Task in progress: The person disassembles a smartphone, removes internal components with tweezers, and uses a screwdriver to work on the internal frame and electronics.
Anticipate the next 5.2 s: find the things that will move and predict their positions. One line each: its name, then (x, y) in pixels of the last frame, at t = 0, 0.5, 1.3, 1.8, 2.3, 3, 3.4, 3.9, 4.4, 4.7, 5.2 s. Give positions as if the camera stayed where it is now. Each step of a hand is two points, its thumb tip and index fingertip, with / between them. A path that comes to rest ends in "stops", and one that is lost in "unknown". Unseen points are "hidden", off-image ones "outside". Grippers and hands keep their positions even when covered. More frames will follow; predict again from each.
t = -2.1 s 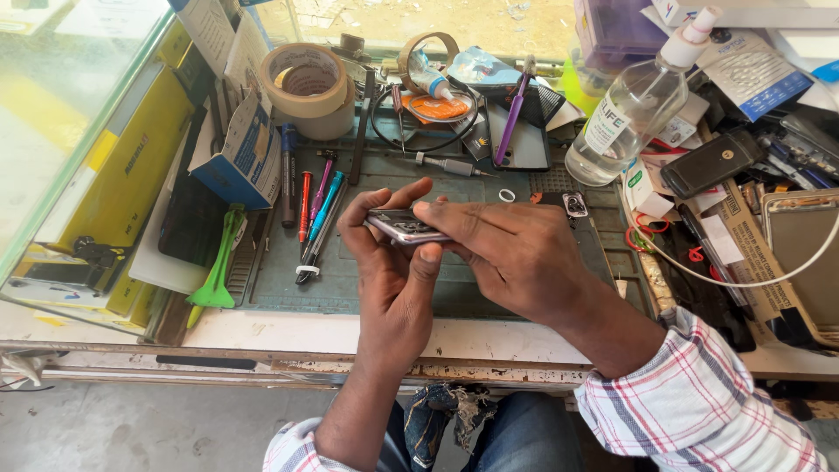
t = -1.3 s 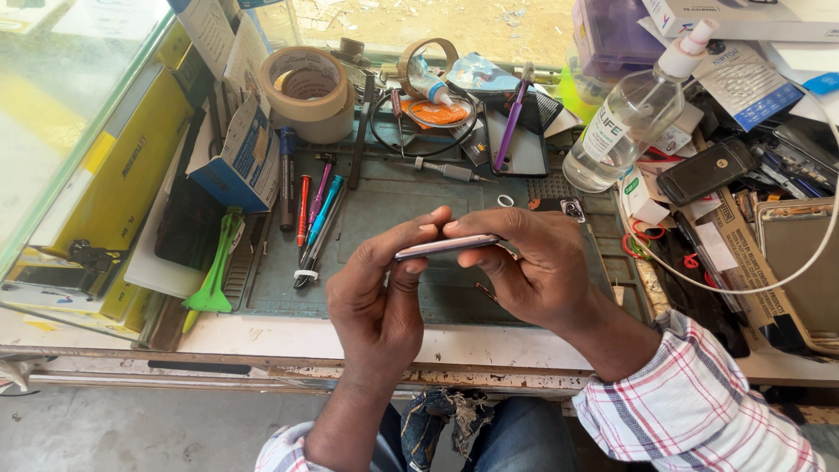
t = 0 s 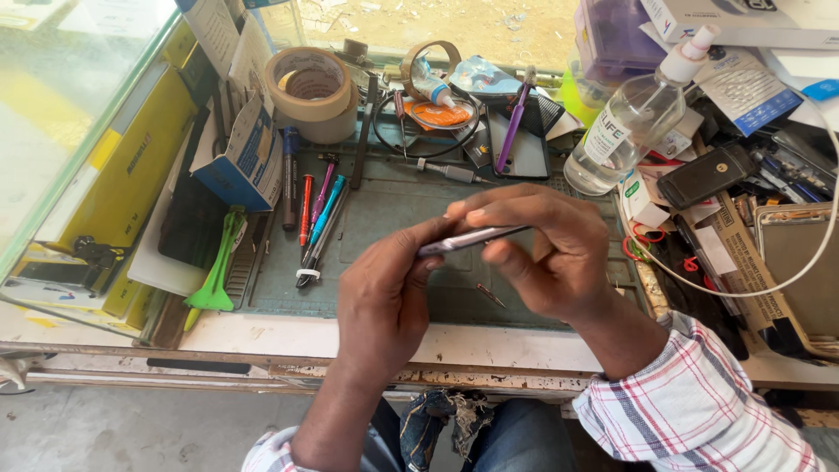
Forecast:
smartphone with exposed internals: (469, 240) (448, 254) (448, 251) (430, 224) (474, 216) (461, 228) (389, 255) (384, 254) (388, 254) stops
left hand: (436, 251)/(446, 216) (412, 256)/(423, 231) (409, 263)/(418, 233) (403, 244)/(427, 225) (444, 224)/(465, 213) (455, 291)/(422, 203) (374, 239)/(379, 230) (377, 264)/(366, 236) (367, 283)/(365, 230) (387, 280)/(371, 237) (399, 275)/(353, 219)
right hand: (487, 250)/(480, 220) (461, 255)/(446, 234) (463, 263)/(453, 236) (486, 297)/(454, 209) (489, 285)/(463, 161) (455, 259)/(459, 178) (449, 237)/(431, 212) (496, 294)/(498, 289) (490, 209)/(482, 203) (444, 256)/(425, 225) (443, 276)/(417, 220)

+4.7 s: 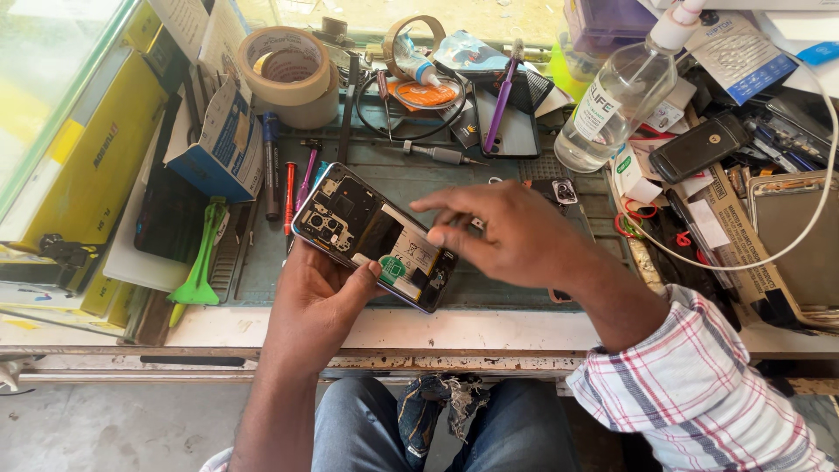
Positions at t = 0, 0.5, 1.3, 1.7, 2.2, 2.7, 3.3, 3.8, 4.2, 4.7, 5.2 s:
smartphone with exposed internals: (375, 237) (378, 236) (408, 258) (417, 262) (460, 264) stops
gray precision screwdriver: (438, 153) (438, 153) (438, 153) (438, 153) (438, 153) (471, 143) (505, 102) (594, 111) (568, 137) (561, 111) (544, 110)
left hand: (374, 264)/(356, 220) (385, 258)/(335, 202) (395, 294)/(339, 234) (402, 292)/(343, 236) (418, 256)/(379, 206) (444, 166)/(442, 148) (489, 131)/(458, 122) (477, 237)/(444, 216) (474, 243)/(433, 222) (489, 209)/(493, 191) (493, 189)/(500, 179)
right hand: (431, 238)/(411, 206) (432, 258)/(403, 200) (452, 251)/(436, 225) (457, 235)/(451, 218) (556, 107)/(561, 100) (544, 109)/(549, 105) (499, 160)/(493, 112) (593, 161)/(587, 110) (568, 179)/(556, 118) (566, 147)/(582, 81) (550, 148)/(578, 93)

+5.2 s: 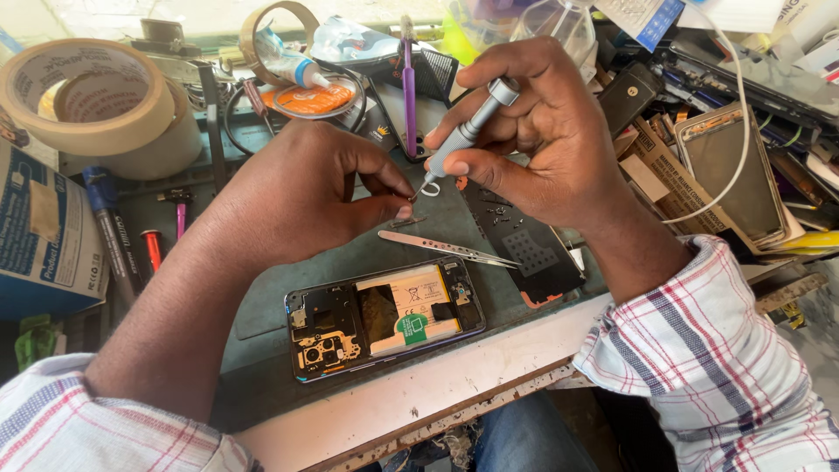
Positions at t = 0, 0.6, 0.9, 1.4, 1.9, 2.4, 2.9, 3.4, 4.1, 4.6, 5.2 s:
smartphone with exposed internals: (384, 317) (384, 317) (384, 317) (384, 317) (387, 316) (361, 302) stops
gray precision screwdriver: (468, 132) (465, 142) (460, 150) (472, 157) (464, 185) (443, 193) (437, 202) stops
left hand: (401, 213)/(406, 198) (406, 216)/(409, 203) (400, 217)/(407, 204) (417, 289)/(382, 249) (399, 364)/(380, 251) (369, 334)/(351, 258) (371, 336)/(344, 262) (369, 335)/(340, 264) stops
right hand: (458, 155)/(480, 87) (456, 167)/(474, 91) (449, 181)/(455, 101) (457, 182)/(455, 109) (449, 213)/(428, 156) (435, 222)/(413, 168) (433, 228)/(407, 177) (437, 231)/(391, 165) (424, 239)/(389, 173) (432, 230)/(396, 162) (428, 226)/(381, 164)

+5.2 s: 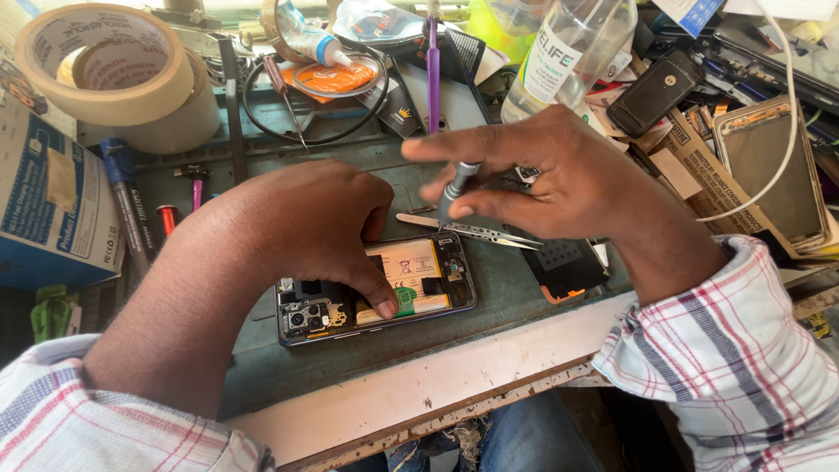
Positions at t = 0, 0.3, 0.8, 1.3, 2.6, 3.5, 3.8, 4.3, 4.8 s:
gray precision screwdriver: (454, 189) (455, 182) (456, 186) (452, 188) (551, 153) (520, 118) (511, 120) (506, 121) (519, 102)
metal tweezers: (471, 231) (471, 231) (471, 231) (471, 231) (377, 206) hidden hidden hidden hidden
left hand: (383, 322)/(353, 250) (384, 323)/(353, 251) (385, 323)/(354, 251) (383, 326)/(352, 251) (310, 210)/(305, 211) (426, 225)/(456, 194) (440, 221)/(459, 198) (430, 206)/(431, 202) (431, 172)/(436, 182)
right hand: (449, 214)/(404, 148) (450, 215)/(417, 155) (453, 219)/(421, 159) (449, 217)/(409, 155) (549, 186)/(511, 134) (511, 145)/(510, 57) (499, 146)/(498, 63) (492, 142)/(499, 51) (508, 129)/(546, 16)

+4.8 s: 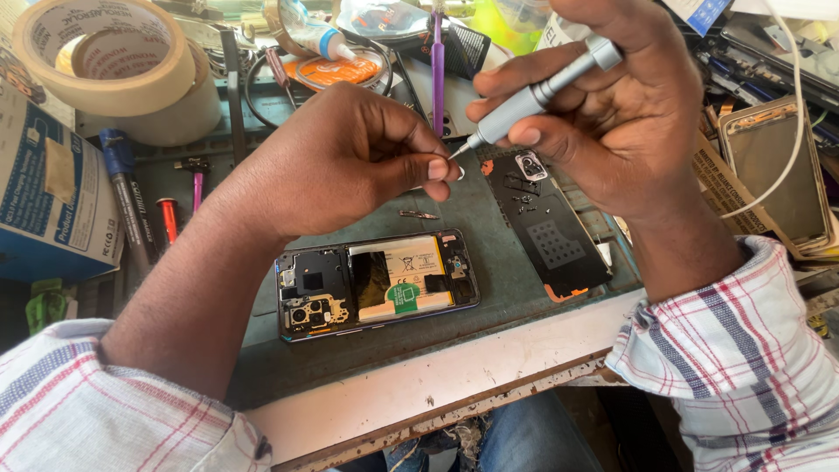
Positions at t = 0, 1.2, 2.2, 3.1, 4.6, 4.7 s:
gray precision screwdriver: (535, 98) (482, 185) (483, 190) (477, 188) stops
left hand: (441, 169)/(446, 179) (398, 309)/(366, 242) (400, 309)/(370, 240) (396, 308)/(364, 242) stops
right hand: (522, 126)/(565, 12) (474, 222)/(442, 151) (489, 213)/(444, 159) (469, 231)/(427, 161) (471, 229)/(425, 166) (471, 238)/(429, 172)

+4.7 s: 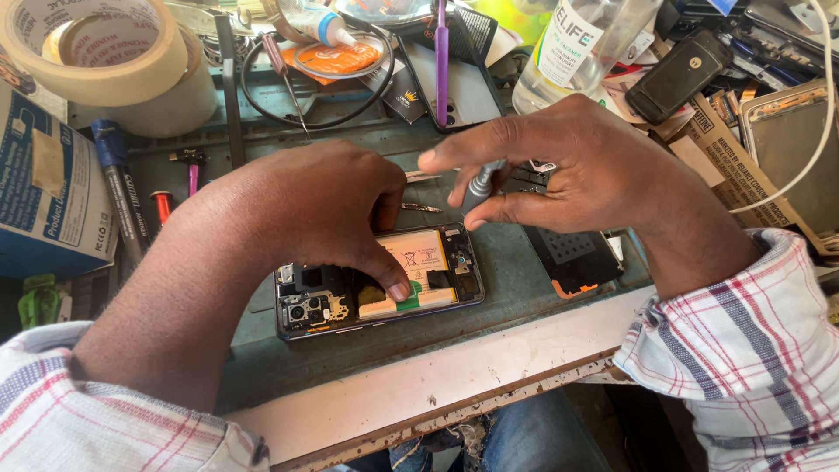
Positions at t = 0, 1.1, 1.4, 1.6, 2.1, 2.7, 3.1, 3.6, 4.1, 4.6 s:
gray precision screwdriver: (478, 187) (525, 122) (533, 126) (531, 145) (530, 151) (524, 139) (504, 135) (503, 137) (517, 125) (537, 112)
left hand: (398, 304)/(365, 236) (397, 297)/(364, 235) (396, 298)/(363, 236) (397, 299)/(363, 235) (398, 298)/(364, 236) (401, 291)/(370, 231) (431, 242)/(444, 216) (433, 235)/(441, 221) (442, 219)/(442, 208) (437, 190)/(440, 192)
right hand: (475, 232)/(429, 165) (511, 156)/(483, 45) (523, 166)/(484, 82) (518, 189)/(482, 121) (522, 193)/(486, 132) (517, 180)/(500, 90) (498, 170)/(493, 93) (493, 171)/(497, 100) (499, 159)/(520, 70) (504, 150)/(545, 44)

